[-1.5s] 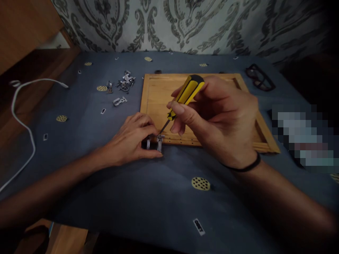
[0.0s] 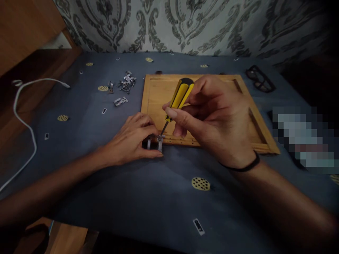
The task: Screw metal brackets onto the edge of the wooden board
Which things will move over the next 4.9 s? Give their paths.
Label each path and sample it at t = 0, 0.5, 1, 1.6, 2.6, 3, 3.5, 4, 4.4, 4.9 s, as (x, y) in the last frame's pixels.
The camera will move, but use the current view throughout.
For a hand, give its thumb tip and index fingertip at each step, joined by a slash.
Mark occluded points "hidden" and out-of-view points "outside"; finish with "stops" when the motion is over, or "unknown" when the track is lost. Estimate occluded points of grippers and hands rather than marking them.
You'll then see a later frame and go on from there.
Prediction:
yellow and black screwdriver: (177, 104) (175, 105) (188, 99) (177, 104) (197, 94) (185, 103) (182, 105) (181, 106) (177, 108) (168, 104)
right hand: (158, 116)/(190, 107) (159, 116)/(171, 111) (170, 96)/(185, 108) (162, 113)/(167, 107) (165, 107)/(196, 103) (161, 117)/(191, 111) (159, 121)/(178, 111) (162, 118)/(172, 114) (159, 123)/(169, 114) (144, 113)/(177, 111)

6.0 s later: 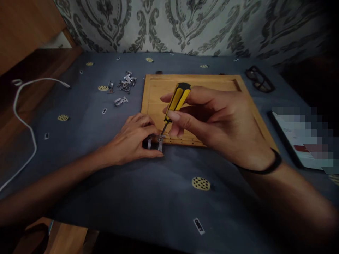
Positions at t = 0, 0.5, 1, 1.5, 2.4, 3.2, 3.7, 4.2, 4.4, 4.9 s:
yellow and black screwdriver: (175, 107) (173, 108) (183, 103) (178, 108) (184, 107) (176, 110) (187, 106) (181, 109) (178, 108) (194, 102)
right hand: (160, 118)/(168, 115) (158, 122)/(169, 119) (159, 115)/(184, 114) (159, 122)/(178, 116) (158, 119)/(190, 116) (156, 125)/(179, 121) (159, 114)/(192, 115) (157, 126)/(184, 116) (162, 122)/(176, 120) (163, 107)/(195, 113)

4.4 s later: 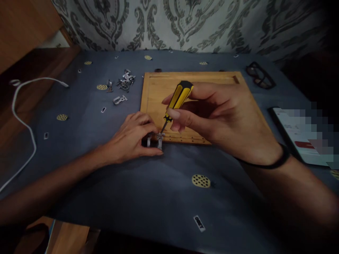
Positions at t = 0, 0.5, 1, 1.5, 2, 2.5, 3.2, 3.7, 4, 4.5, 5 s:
yellow and black screwdriver: (176, 104) (192, 97) (180, 105) (177, 107) (184, 102) (180, 102) (176, 107) (188, 99) (183, 102) (178, 111) (195, 96)
right hand: (160, 119)/(174, 116) (160, 104)/(193, 109) (155, 116)/(183, 114) (155, 119)/(188, 115) (158, 109)/(187, 110) (158, 114)/(174, 107) (158, 126)/(175, 119) (162, 107)/(189, 111) (159, 113)/(184, 115) (162, 127)/(177, 126) (167, 96)/(191, 109)

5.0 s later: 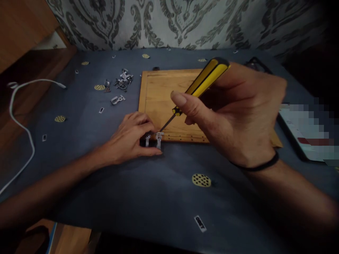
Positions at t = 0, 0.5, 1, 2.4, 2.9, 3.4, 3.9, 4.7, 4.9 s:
yellow and black screwdriver: (194, 92) (182, 101) (177, 105) (191, 90) (180, 101) (177, 103) stops
right hand: (164, 93)/(190, 106) (156, 109)/(186, 116) (155, 120)/(172, 119) (155, 103)/(191, 109) (156, 115)/(185, 116) (154, 123)/(184, 116) (160, 117)/(170, 115) (159, 116)/(174, 115) (155, 118)/(177, 117)

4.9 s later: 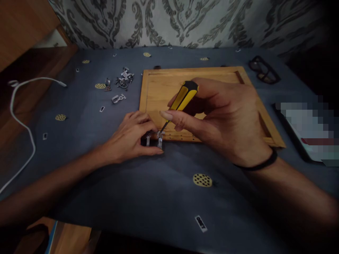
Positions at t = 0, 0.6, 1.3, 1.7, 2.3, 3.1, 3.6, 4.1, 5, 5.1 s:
yellow and black screwdriver: (178, 104) (179, 105) (179, 106) (179, 104) (185, 100) (180, 104) (180, 105) (180, 103) (197, 90) (194, 92)
right hand: (155, 117)/(177, 116) (153, 118)/(184, 117) (151, 118)/(185, 118) (152, 113)/(185, 117) (162, 103)/(185, 114) (154, 116)/(183, 118) (160, 116)/(174, 113) (160, 115)/(175, 113) (170, 93)/(193, 97) (167, 93)/(190, 97)

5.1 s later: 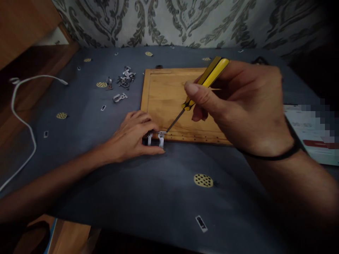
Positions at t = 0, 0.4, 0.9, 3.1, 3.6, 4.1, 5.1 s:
yellow and black screwdriver: (198, 91) (188, 97) (180, 102) stops
left hand: (164, 152)/(157, 135) (164, 151)/(158, 135) (164, 151)/(158, 135) (165, 151)/(159, 134) (166, 151)/(157, 136) (166, 155)/(158, 130) (168, 154)/(161, 129)
right hand: (172, 92)/(194, 97) (166, 99)/(182, 100) (157, 118)/(177, 114) unknown

